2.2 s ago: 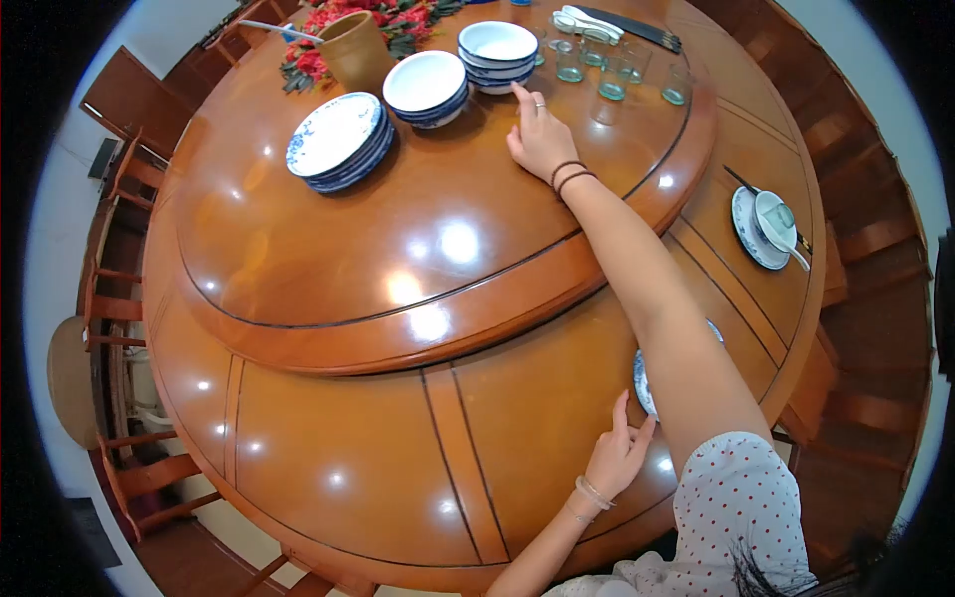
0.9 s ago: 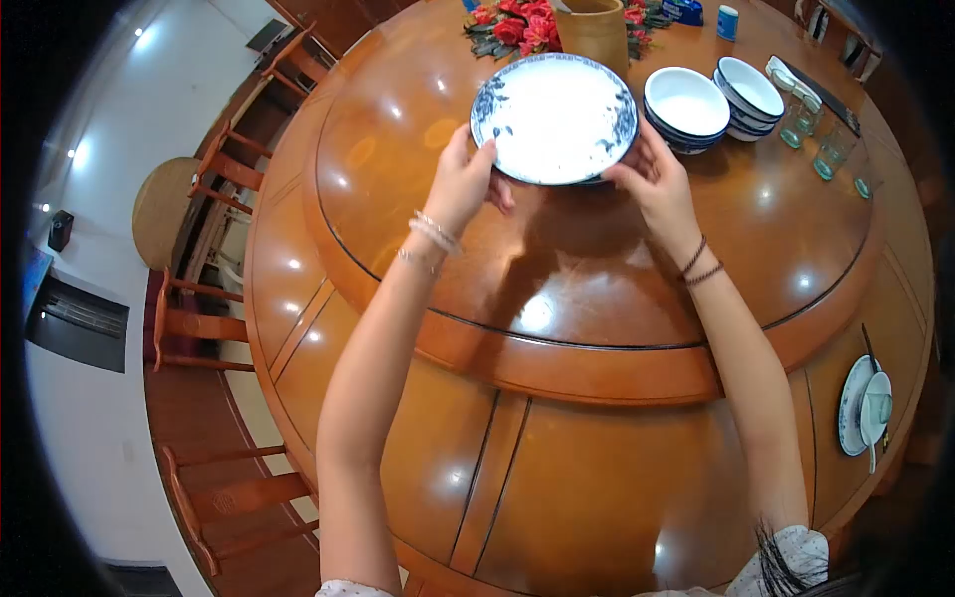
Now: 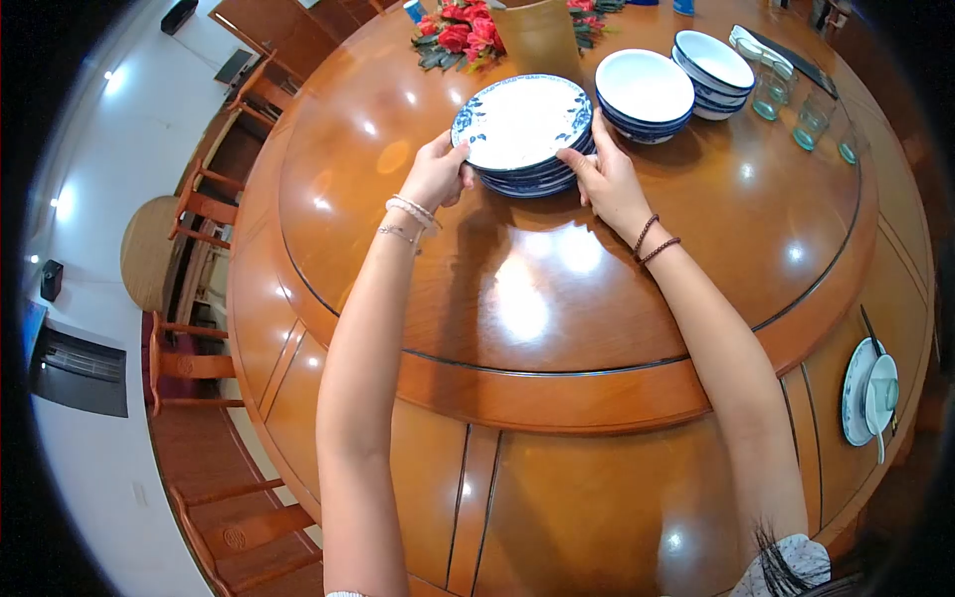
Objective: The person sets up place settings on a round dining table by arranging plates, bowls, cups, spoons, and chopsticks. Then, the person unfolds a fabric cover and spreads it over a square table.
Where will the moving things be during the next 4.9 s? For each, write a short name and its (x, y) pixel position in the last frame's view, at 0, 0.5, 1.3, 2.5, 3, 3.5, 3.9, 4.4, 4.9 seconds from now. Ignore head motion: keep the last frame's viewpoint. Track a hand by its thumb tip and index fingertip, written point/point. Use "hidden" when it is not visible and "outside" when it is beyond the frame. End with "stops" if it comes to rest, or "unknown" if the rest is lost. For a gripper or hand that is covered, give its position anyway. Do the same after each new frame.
blue and white floral plate: (522, 122) (494, 92) stops
white ceramic soup spoon: (877, 430) (877, 430) (877, 430) (877, 430) (887, 411) (897, 416) (852, 400) (870, 369) (869, 353)
pair of black chopsticks: (873, 339) (873, 339) (873, 339) (873, 339) (869, 343) (909, 263) (835, 140) stops
left hand: (466, 140)/(476, 137) (484, 270)/(470, 237) (418, 548)/(439, 551) (900, 477)/(882, 465) (896, 414)/(884, 432) (900, 456)/(891, 465) (871, 428)/(866, 424) (883, 407)/(879, 406) (881, 397)/(877, 396)
right hand: (559, 151)/(602, 115) (600, 302)/(609, 252) (528, 377)/(543, 328) (914, 459)/(918, 443) (900, 399)/(908, 378) (938, 327)/(941, 307) (877, 175)/(873, 160) (867, 173)/(863, 165) (866, 170)/(862, 161)

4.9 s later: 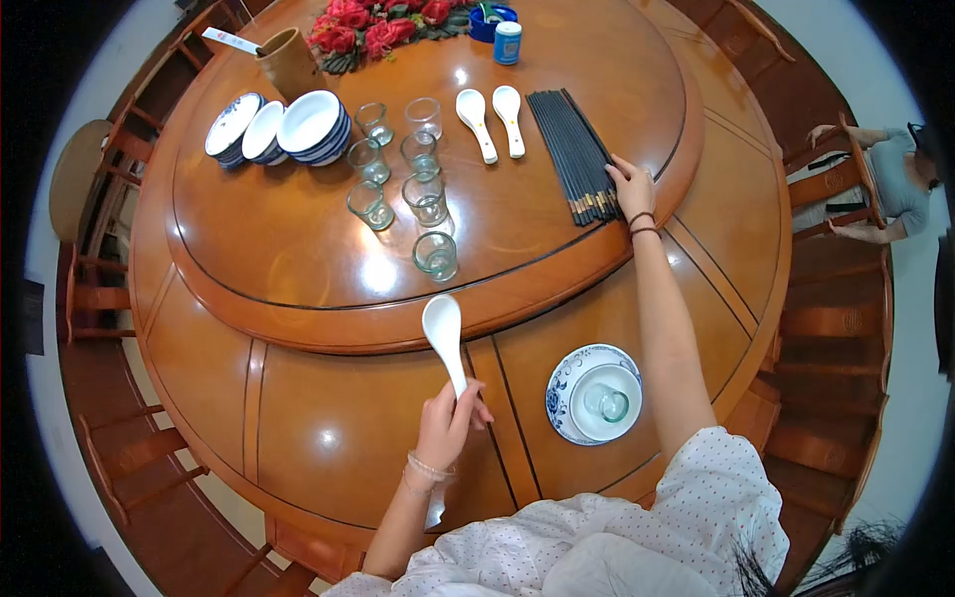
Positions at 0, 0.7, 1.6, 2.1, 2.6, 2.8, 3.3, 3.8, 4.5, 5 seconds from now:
blue and white floral plate: (589, 396) (589, 396) (589, 396) (589, 396) (557, 411) (549, 414) (445, 465) (364, 464) (355, 471) (329, 472)
white bowl with blue trim: (604, 401) (604, 401) (604, 401) (604, 401) (604, 401) (604, 401) (468, 467) (377, 468) stops
small clear drinking glass: (607, 403) (607, 403) (607, 403) (607, 403) (607, 403) (572, 427) (462, 372) (417, 295) (408, 283) (408, 283)
white ceramic soup spoon: (445, 336) (511, 101) stops
left hand: (471, 388)/(480, 388) (532, 123)/(507, 131) (560, 161)/(516, 127) (540, 443)/(520, 418) (525, 423)/(518, 404) (518, 430)/(511, 415) (420, 488)/(410, 470) (345, 487)/(338, 473) (333, 484)/(321, 467) (353, 472)/(347, 450)
right hand: (611, 168)/(614, 159) (609, 167)/(619, 157) (613, 168)/(620, 163) (628, 163)/(635, 154) (564, 459)/(599, 424) (547, 460)/(583, 431) (440, 404)/(475, 379) (378, 314)/(408, 277) (385, 350)/(436, 311) (382, 497)/(394, 477)

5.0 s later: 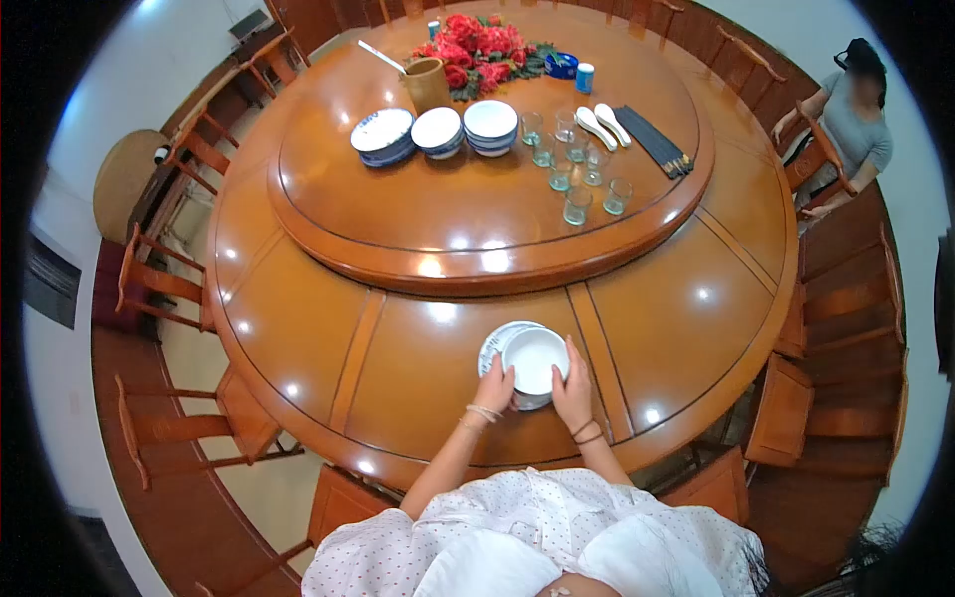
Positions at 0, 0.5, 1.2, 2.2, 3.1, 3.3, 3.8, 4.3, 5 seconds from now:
blue and white floral plate: (500, 352) (500, 352) (500, 352) (500, 352) (528, 364) stops
white bowl with blue trim: (536, 363) (403, 276) (447, 127) stops
left hand: (513, 370)/(504, 355) (365, 276)/(376, 268) (418, 125)/(421, 114) (423, 125)/(429, 138) (435, 140)/(440, 146) (427, 137)/(435, 143) (424, 130)/(425, 141) stops
right hand: (555, 369)/(571, 341) (377, 318)/(424, 258) (428, 148)/(464, 116) (412, 219)/(430, 194) (521, 389)/(555, 392) (530, 391)/(562, 394) (536, 397)/(557, 398) stops

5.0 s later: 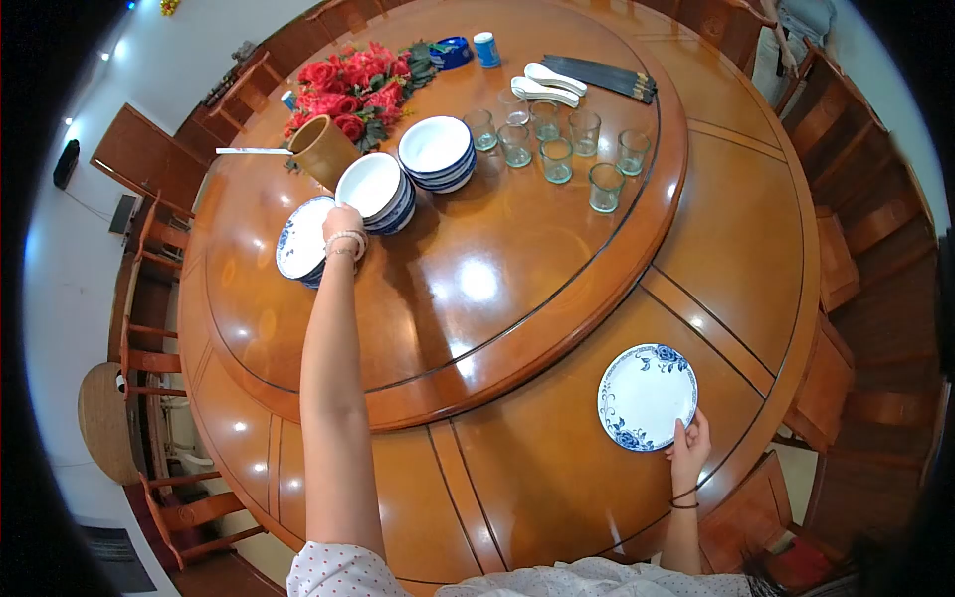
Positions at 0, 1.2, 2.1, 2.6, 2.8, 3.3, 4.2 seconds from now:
blue and white floral plate: (648, 397) (374, 414) (300, 242) (309, 238) stops
left hand: (344, 203)/(350, 219) (358, 466)/(343, 440) (273, 268)/(278, 261) (279, 311)/(278, 303) (340, 480)/(339, 472) outside unknown
right hand: (679, 423)/(690, 408) (427, 425)/(430, 391) (312, 270)/(330, 221) (360, 339)/(353, 300) (368, 398)/(362, 364) (374, 399)/(365, 365) (399, 376)/(385, 350)

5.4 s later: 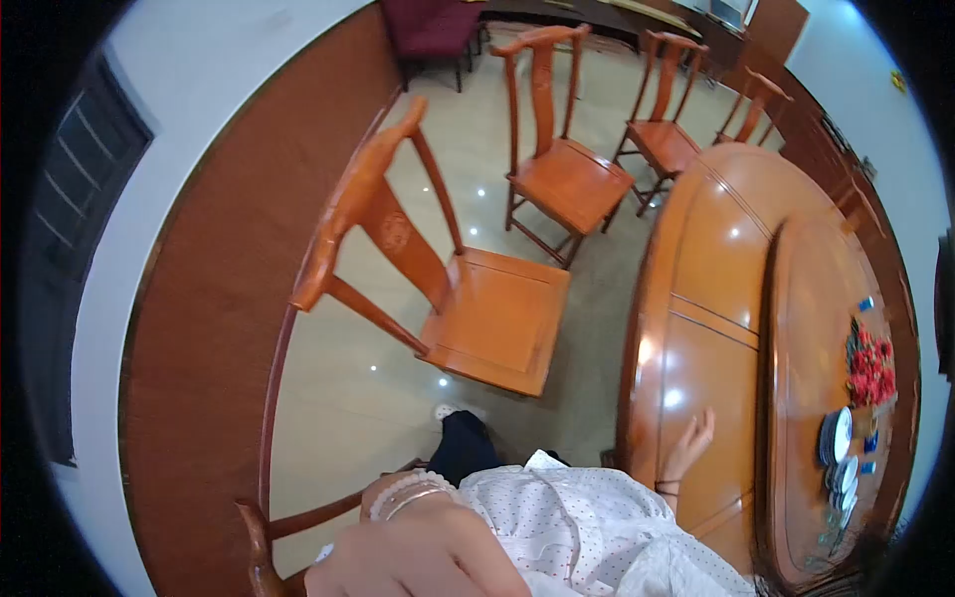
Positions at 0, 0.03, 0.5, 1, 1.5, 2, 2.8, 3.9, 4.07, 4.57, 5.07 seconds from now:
dark brown fringed table cover: hidden hidden (555, 11) (555, 11) (555, 11) (555, 11) (555, 11) (555, 11) (549, 8) (571, 6) (586, 31)
left hand: outside outside (83, 392)/(97, 404) (131, 273)/(132, 287) (240, 293)/(241, 297) (280, 187)/(282, 188) (377, 113)/(374, 116) (469, 20)/(478, 30) (464, 17)/(467, 23) outside outside
right hand: (694, 421)/(708, 410) (677, 406)/(692, 394) (373, 291)/(373, 265) (274, 185)/(272, 180) (265, 222)/(281, 223) (281, 184)/(292, 191) (436, 49)/(443, 52) (562, 19)/(561, 23) (566, 20)/(565, 25) (617, 41)/(615, 48) (633, 46)/(626, 51)

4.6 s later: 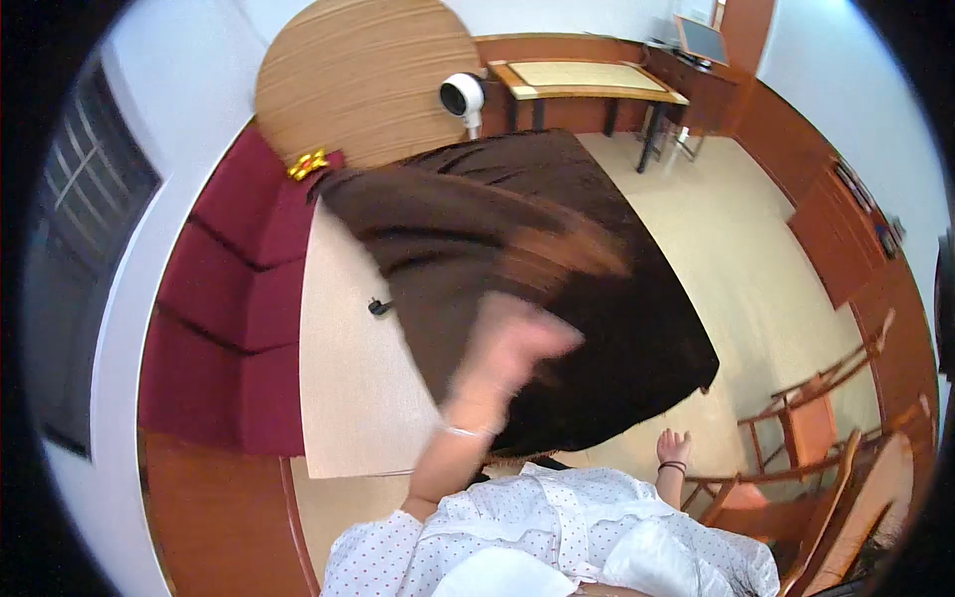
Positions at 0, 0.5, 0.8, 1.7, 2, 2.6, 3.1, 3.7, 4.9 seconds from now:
dark brown fringed table cover: (530, 291) (567, 291) (566, 296) (347, 544) outside outside outside outside (271, 536)
left hand: (518, 375)/(521, 363) (469, 426)/(469, 432) (503, 468)/(493, 463) unknown
right hand: (686, 433)/(673, 432) (707, 388)/(688, 395) (728, 366)/(719, 363) outside outside unknown

